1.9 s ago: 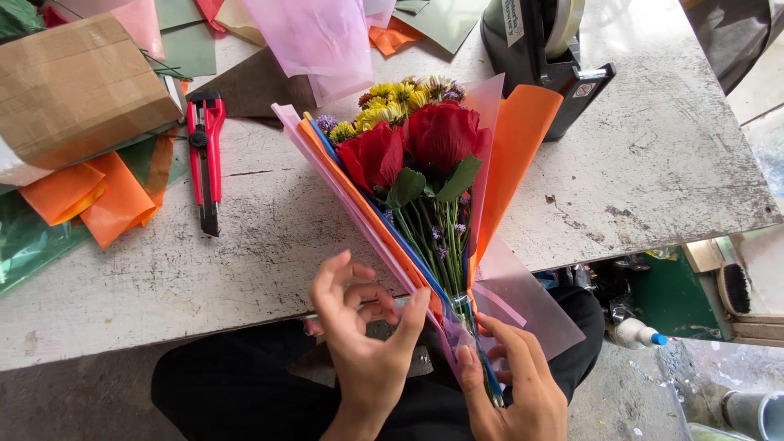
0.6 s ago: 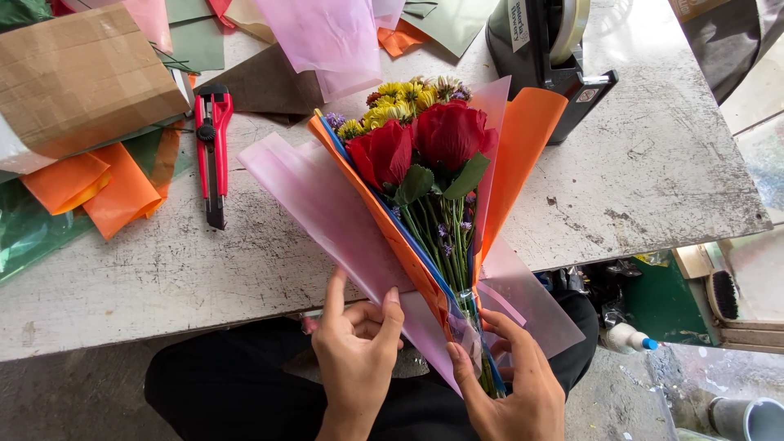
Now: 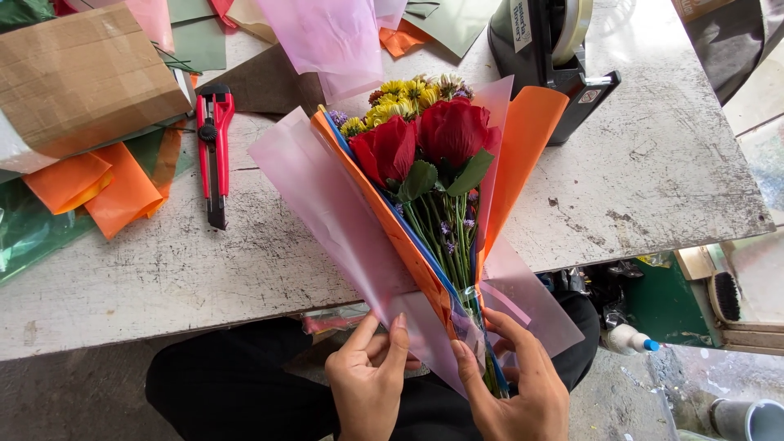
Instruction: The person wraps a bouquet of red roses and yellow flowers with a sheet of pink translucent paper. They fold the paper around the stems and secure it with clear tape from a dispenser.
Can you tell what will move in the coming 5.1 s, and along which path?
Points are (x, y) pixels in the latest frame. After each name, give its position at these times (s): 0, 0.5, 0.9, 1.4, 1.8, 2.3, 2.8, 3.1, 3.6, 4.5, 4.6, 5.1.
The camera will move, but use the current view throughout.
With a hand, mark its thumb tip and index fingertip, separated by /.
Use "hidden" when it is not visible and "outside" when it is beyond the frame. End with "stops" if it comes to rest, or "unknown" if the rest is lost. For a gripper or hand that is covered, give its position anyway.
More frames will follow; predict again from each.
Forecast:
pink translucent wrapping sheet: (361, 239) (358, 245) (358, 245) (373, 237) (383, 237) (386, 237) (387, 234) (385, 231) (385, 232) (393, 229) stops
left hand: (404, 322)/(411, 316) (413, 320)/(420, 344) (420, 327)/(431, 325) (437, 333)/(438, 330) (445, 330)/(442, 327) (450, 331)/(444, 322) (435, 322)/(440, 310) (440, 313)/(438, 316) (443, 308)/(451, 299) (442, 307)/(451, 337) (441, 308)/(456, 331) (440, 311)/(451, 319)
right hand: (457, 345)/(486, 313) (460, 345)/(487, 313) (460, 346)/(487, 313) (462, 345)/(486, 312) (459, 340)/(486, 312) (463, 340)/(486, 309) (469, 345)/(486, 310) (466, 347)/(484, 312) (460, 349)/(480, 313) (545, 361)/(621, 351) (528, 355)/(605, 336) (529, 334)/(517, 315)

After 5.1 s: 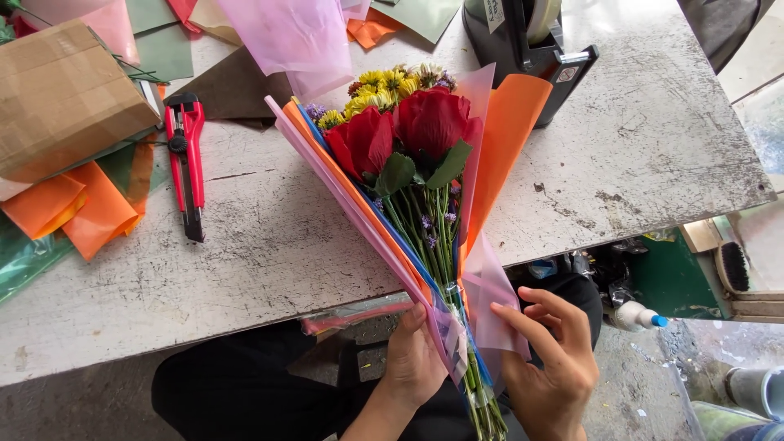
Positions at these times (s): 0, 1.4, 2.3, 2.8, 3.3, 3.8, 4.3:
left hand: (426, 306)/(440, 312) (431, 305)/(442, 326) (432, 306)/(446, 327) stops
right hand: (515, 324)/(501, 306) (484, 310)/(515, 255) (473, 299)/(511, 271) (480, 295)/(480, 276) (479, 295)/(480, 282) (484, 298)/(480, 283) (473, 301)/(491, 266)

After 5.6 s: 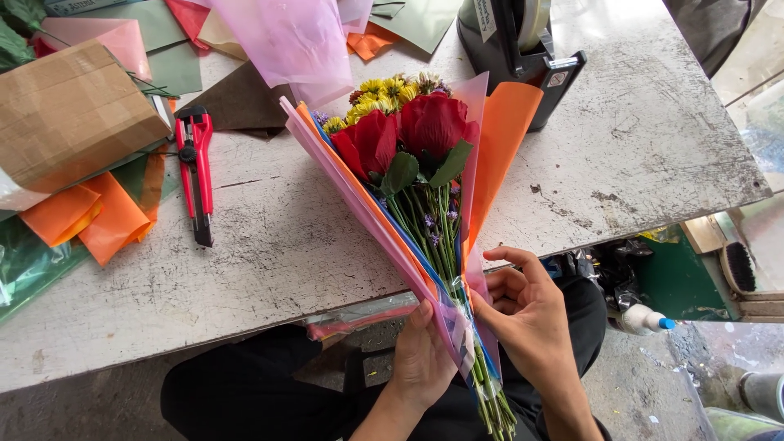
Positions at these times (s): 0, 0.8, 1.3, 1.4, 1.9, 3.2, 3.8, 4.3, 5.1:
bouquet of red roses and yellow flowers: (415, 191) (416, 193) (416, 191) (416, 191) (416, 191) (416, 191) (418, 191) (411, 193) (396, 190)
pink translucent wrapping sheet: (377, 229) (378, 231) (377, 230) (377, 230) (378, 229) (379, 229) (380, 230) (383, 241) (387, 255)
left hand: (432, 302)/(447, 324) (433, 303)/(443, 321) (434, 303)/(443, 323) (433, 303)/(444, 323) (433, 301)/(444, 325) (432, 301)/(458, 297) (446, 303)/(470, 302) (463, 315)/(482, 301) (303, 266)/(318, 253)
right hand: (464, 296)/(482, 259) (467, 294)/(484, 271) (469, 283)/(467, 258) (467, 285)/(475, 255) (466, 291)/(480, 268) (485, 311)/(473, 299) (455, 343)/(484, 295) (492, 329)/(501, 281) (503, 289)/(513, 249)

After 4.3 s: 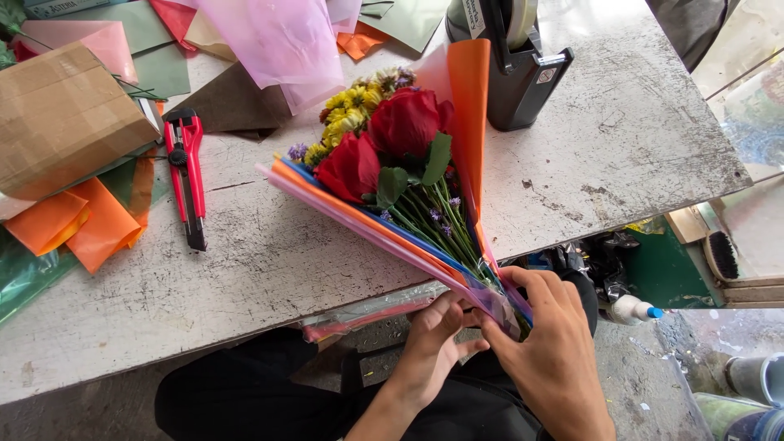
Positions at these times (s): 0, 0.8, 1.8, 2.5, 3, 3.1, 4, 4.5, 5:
bouquet of red roses and yellow flowers: (407, 190) (392, 187) (387, 186) (373, 175) (387, 164) (386, 163) (387, 157) (403, 150) (410, 147)
pink translucent wrapping sheet: (380, 239) (385, 252) (381, 254) (291, 253) (307, 241) (299, 242) (300, 238) (329, 226) (338, 223)
left hand: (462, 309)/(480, 295) (304, 265)/(319, 251) (288, 244)/(324, 245) (447, 278)/(482, 199) (502, 226)/(488, 202) (501, 224)/(486, 201) (509, 210)/(487, 188) (520, 182)/(509, 173) (526, 177)/(515, 174)
right hand: (491, 322)/(499, 274) (501, 282)/(509, 242) (497, 282)/(501, 242) (507, 255)/(506, 216) (512, 236)/(512, 200) (514, 235)/(514, 200) (521, 218)/(528, 188) (598, 37)/(597, 32) (544, 35)/(556, 37)

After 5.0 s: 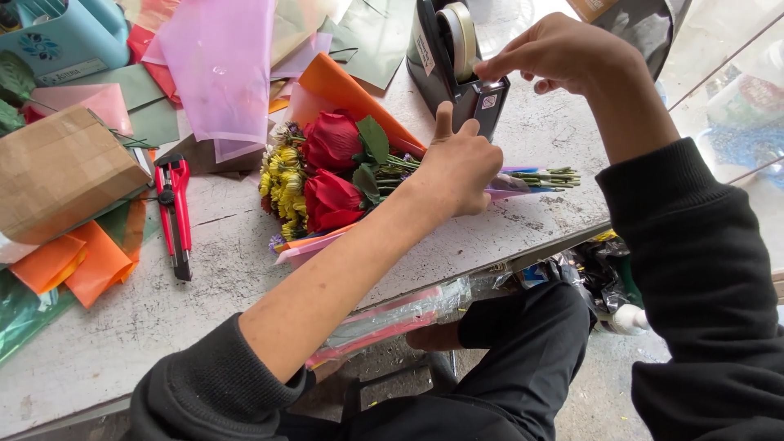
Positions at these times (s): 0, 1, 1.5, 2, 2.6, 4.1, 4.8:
bouquet of red roses and yellow flowers: (374, 175) (370, 161) (369, 155) (365, 152) (358, 145) stops
pink translucent wrapping sheet: (312, 249) (431, 205) (421, 204) (414, 200) (400, 192) (399, 194) (405, 197)
strip of clear tape: (479, 76) (515, 168) (512, 218) (499, 212) (494, 198) (497, 145) (493, 149)
left hand: (481, 195)/(470, 192) (487, 180)/(467, 176) (483, 181)/(462, 167) (484, 182)/(459, 160) (488, 181)/(451, 164) (485, 186)/(461, 174) (483, 188)/(456, 164)
right hand: (477, 72)/(492, 71) (547, 253)/(542, 263) (529, 265)/(523, 267) (510, 260)/(505, 265) (498, 228)/(502, 250) (487, 145)/(492, 138) (503, 135)/(488, 138)

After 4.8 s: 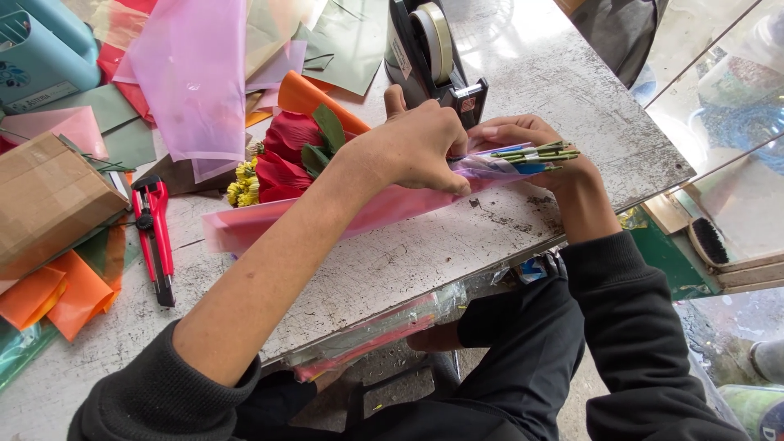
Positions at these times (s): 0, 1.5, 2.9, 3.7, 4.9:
strip of clear tape: (475, 152) (477, 162) (479, 168) stops
left hand: (466, 194)/(436, 172) (467, 198)/(436, 168) (467, 194)/(448, 184) (466, 195)/(437, 186) (460, 191)/(429, 166)
right hand: (484, 136)/(470, 141) (480, 164)/(468, 179) (482, 185)/(469, 181) (482, 187)/(465, 181) (481, 175)/(470, 170)

